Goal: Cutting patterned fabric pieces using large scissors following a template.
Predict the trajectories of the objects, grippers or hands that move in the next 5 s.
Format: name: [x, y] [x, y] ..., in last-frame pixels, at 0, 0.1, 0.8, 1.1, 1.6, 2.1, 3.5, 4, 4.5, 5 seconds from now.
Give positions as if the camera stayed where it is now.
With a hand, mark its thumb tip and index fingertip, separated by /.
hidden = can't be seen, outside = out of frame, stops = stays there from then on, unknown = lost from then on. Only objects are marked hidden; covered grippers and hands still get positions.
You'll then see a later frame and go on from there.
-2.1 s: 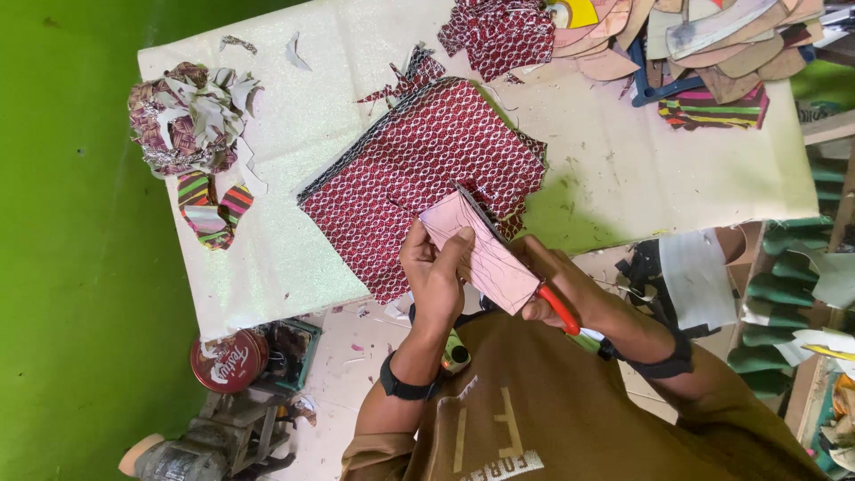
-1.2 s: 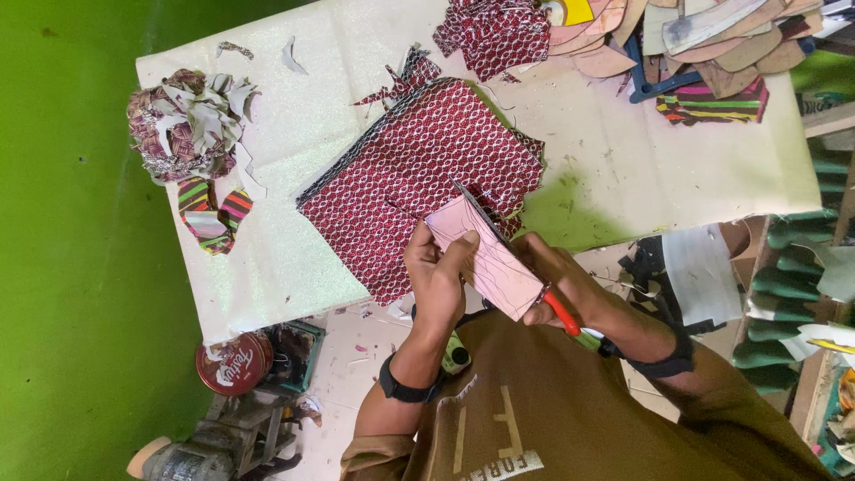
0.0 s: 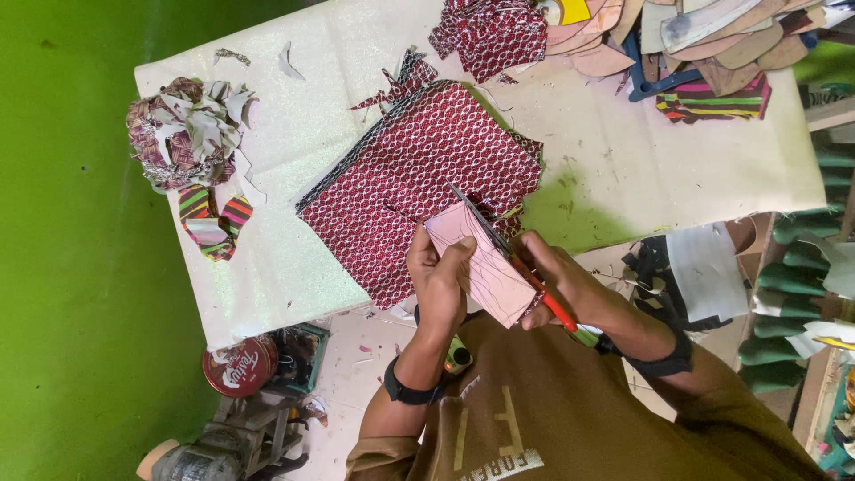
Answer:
large scissors with red and yellow handles: [518, 265] [518, 264] [523, 266] [522, 263] [529, 253] [565, 205] [434, 157] [424, 169] [409, 194] [418, 232]
pink cardboard template: [484, 265] [483, 264] [485, 268] [490, 271] [488, 271] [495, 247] [371, 213] [359, 224] [349, 244] [323, 241]
left hand: [466, 242]/[458, 223] [465, 241]/[457, 222] [470, 242]/[462, 220] [474, 245]/[469, 219] [474, 245]/[470, 227] [483, 226]/[478, 215] [348, 247]/[348, 203] [338, 250]/[343, 211] [357, 216]/[366, 208] [339, 210]/[340, 204]
right hand: [526, 331]/[511, 253] [526, 332]/[511, 252] [526, 329]/[519, 257] [529, 334]/[514, 255] [544, 318]/[535, 251] [549, 247]/[552, 218] [396, 190]/[418, 158] [393, 199]/[411, 168] [381, 216]/[401, 191] [420, 244]/[416, 230]

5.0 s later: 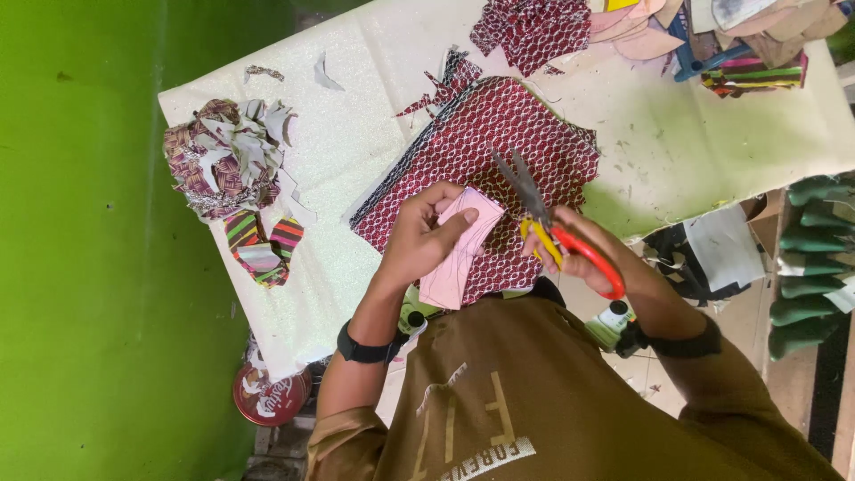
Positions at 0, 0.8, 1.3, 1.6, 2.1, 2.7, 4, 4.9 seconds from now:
large scissors with red and yellow handles: [549, 228] [545, 250] [541, 252] [538, 252] [538, 256] [536, 255] [541, 235] [497, 202]
pink cardboard template: [458, 249] [456, 254] [454, 256] [450, 257] [449, 263] [449, 266] [459, 275] [423, 250]
left hand: [474, 214]/[474, 207] [478, 215]/[478, 209] [474, 216]/[473, 209] [470, 214]/[467, 209] [469, 222]/[470, 218] [470, 226]/[473, 218] [483, 240]/[486, 230] [414, 213]/[411, 216]
right hand: [562, 241]/[539, 227] [561, 289]/[538, 256] [568, 293]/[531, 262] [561, 305]/[554, 273] [558, 315]/[541, 259] [555, 320]/[538, 250] [547, 295]/[535, 236] [509, 222]/[506, 194]

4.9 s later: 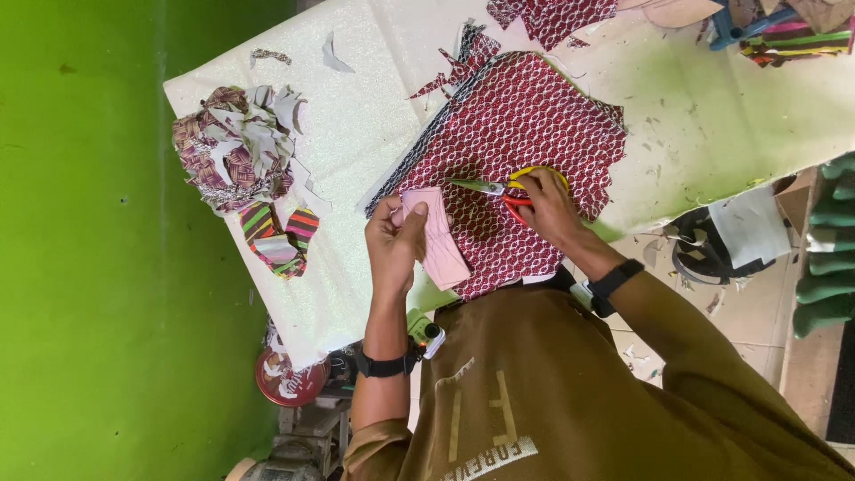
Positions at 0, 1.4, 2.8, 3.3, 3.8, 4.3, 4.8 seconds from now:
pink cardboard template: [433, 239] hidden [541, 219] [541, 219] [541, 219] [535, 214] [530, 214]
small cut piece of red patterned fabric: hidden [556, 237] outside outside outside hidden hidden
left hand: [422, 207]/[420, 210] [559, 192]/[555, 194] outside outside [541, 61]/[536, 55] [487, 202]/[488, 197] [449, 236]/[451, 228]
right hand: [521, 210]/[518, 181] [570, 191]/[560, 173] outside outside [678, 27]/[681, 22] [569, 194]/[561, 180] [549, 208]/[529, 190]

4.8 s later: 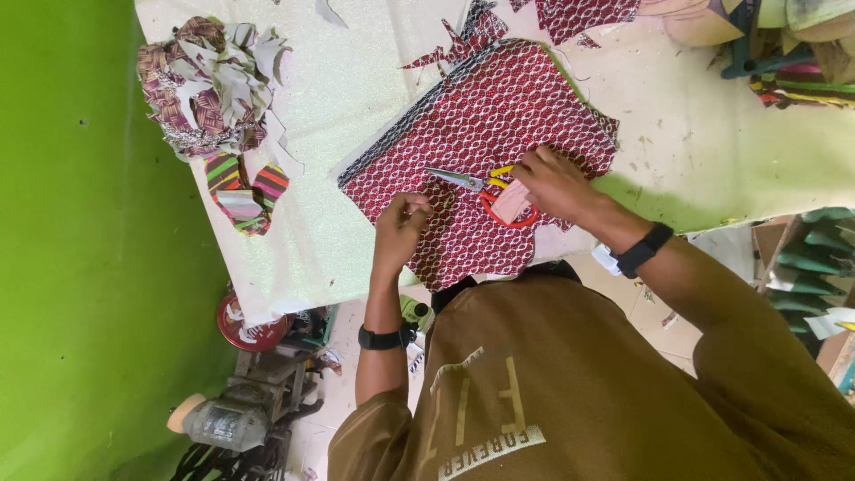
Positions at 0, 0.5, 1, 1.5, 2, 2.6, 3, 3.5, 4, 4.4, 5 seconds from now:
large scissors with red and yellow handles: [486, 186] [486, 186] [486, 186] [486, 186] [494, 191] [519, 176] [506, 158] [456, 176] [455, 174] [490, 157] [483, 180]
pink cardboard template: [513, 199] [501, 214] [478, 233] [456, 242] [457, 245] [440, 213] [451, 182] [411, 197] [437, 189] [473, 168] [470, 201]
large folded red patterned fabric: [481, 154] [481, 154] [481, 154] [481, 154] [490, 158] [484, 147] [479, 136] [431, 128] [442, 137] [426, 151] [427, 167]
left hand: [421, 211]/[425, 202] [412, 242]/[400, 235] [413, 255]/[387, 240] [406, 240]/[423, 247] [432, 255]/[436, 252] [412, 216]/[417, 214] [417, 188]/[426, 187] [371, 218]/[381, 210] [377, 250]/[370, 222] [384, 257]/[365, 251] [396, 250]/[392, 242]
right hand: [531, 198]/[515, 175] [501, 209]/[500, 201] [469, 228]/[469, 224] [449, 233]/[445, 230] [521, 219]/[520, 186] [519, 206]/[528, 191] [495, 208]/[505, 185] [437, 234]/[455, 202] [447, 217]/[456, 198] [478, 198]/[486, 182] [478, 222]/[478, 196]

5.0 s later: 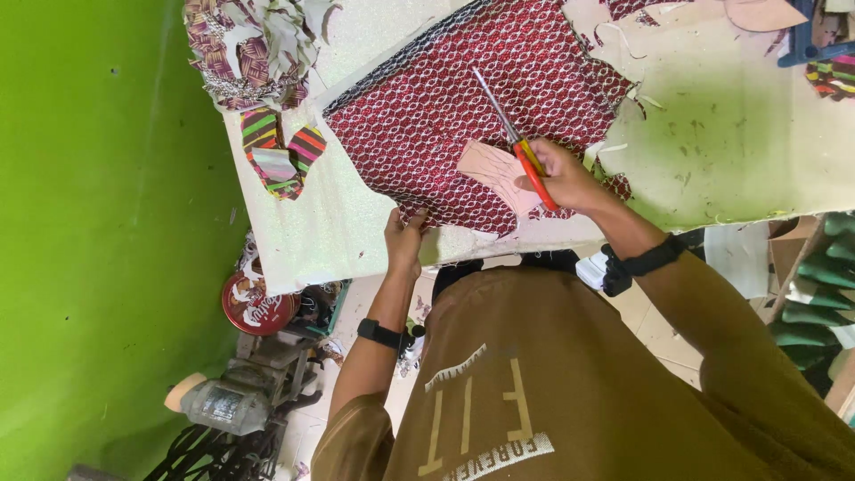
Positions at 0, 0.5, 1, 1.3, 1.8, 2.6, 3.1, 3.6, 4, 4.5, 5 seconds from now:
large scissors with red and yellow handles: [518, 146] [430, 179] [431, 182] [426, 193] [435, 189] [435, 183] [434, 178] [438, 178] [437, 177] [558, 140] [604, 230]
pink cardboard template: [498, 174] [431, 208] [434, 209] [431, 216] [431, 214] [431, 213] [431, 208] [432, 207] [431, 207] [446, 153] [469, 161]
large folded red patterned fabric: [474, 114] [459, 110] [463, 108] [463, 108] [463, 108] [463, 108] [463, 108] [463, 108] [484, 98] [531, 73] [561, 83]
left hand: [423, 211]/[419, 203] [375, 217]/[398, 212] [396, 220]/[411, 216] [414, 217]/[418, 230] [420, 220]/[423, 222] [429, 213]/[418, 203] [433, 210]/[416, 206] [431, 205]/[425, 200] [441, 205]/[434, 200] [449, 155]/[443, 153] [470, 163]/[464, 158]
right hand: [514, 183]/[515, 158] [454, 198]/[435, 178] [446, 199]/[435, 183] [441, 206]/[433, 185] [454, 204]/[440, 180] [452, 201]/[441, 172] [444, 196]/[439, 169] [444, 196]/[445, 171] [445, 195]/[448, 169] [581, 164]/[557, 162] [640, 237]/[603, 250]

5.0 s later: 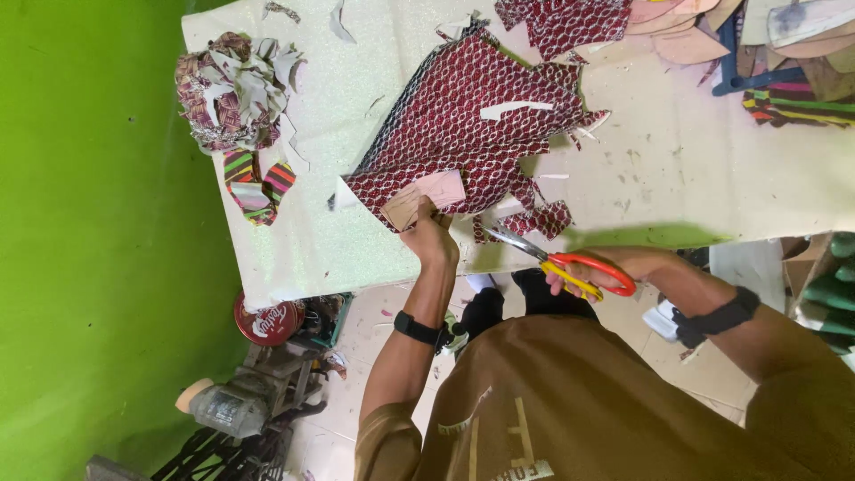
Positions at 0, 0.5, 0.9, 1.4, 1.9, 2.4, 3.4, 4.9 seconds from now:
large scissors with red and yellow handles: [548, 259] [514, 279] [509, 288] [513, 289] [513, 288] [511, 290] [509, 291] [517, 293]
pink cardboard template: [422, 196] [435, 224] [443, 233] [452, 237] [454, 240] [454, 243] stops
large folded red patterned fabric: [470, 134] [474, 161] [474, 172] [477, 175] [478, 172] [476, 173] stops
left hand: [422, 198]/[418, 194] [436, 228]/[431, 225] [443, 238]/[442, 233] [451, 242]/[448, 237] [455, 245]/[453, 242] [454, 250]/[438, 248] [455, 248]/[453, 246] [479, 244]/[461, 238]
right hand: [569, 268]/[548, 278] [531, 290]/[509, 303] [529, 303]/[497, 310] [515, 304]/[504, 313] [512, 303]/[508, 315] [511, 306]/[509, 321] [503, 311]/[511, 321] [528, 313]/[510, 319]

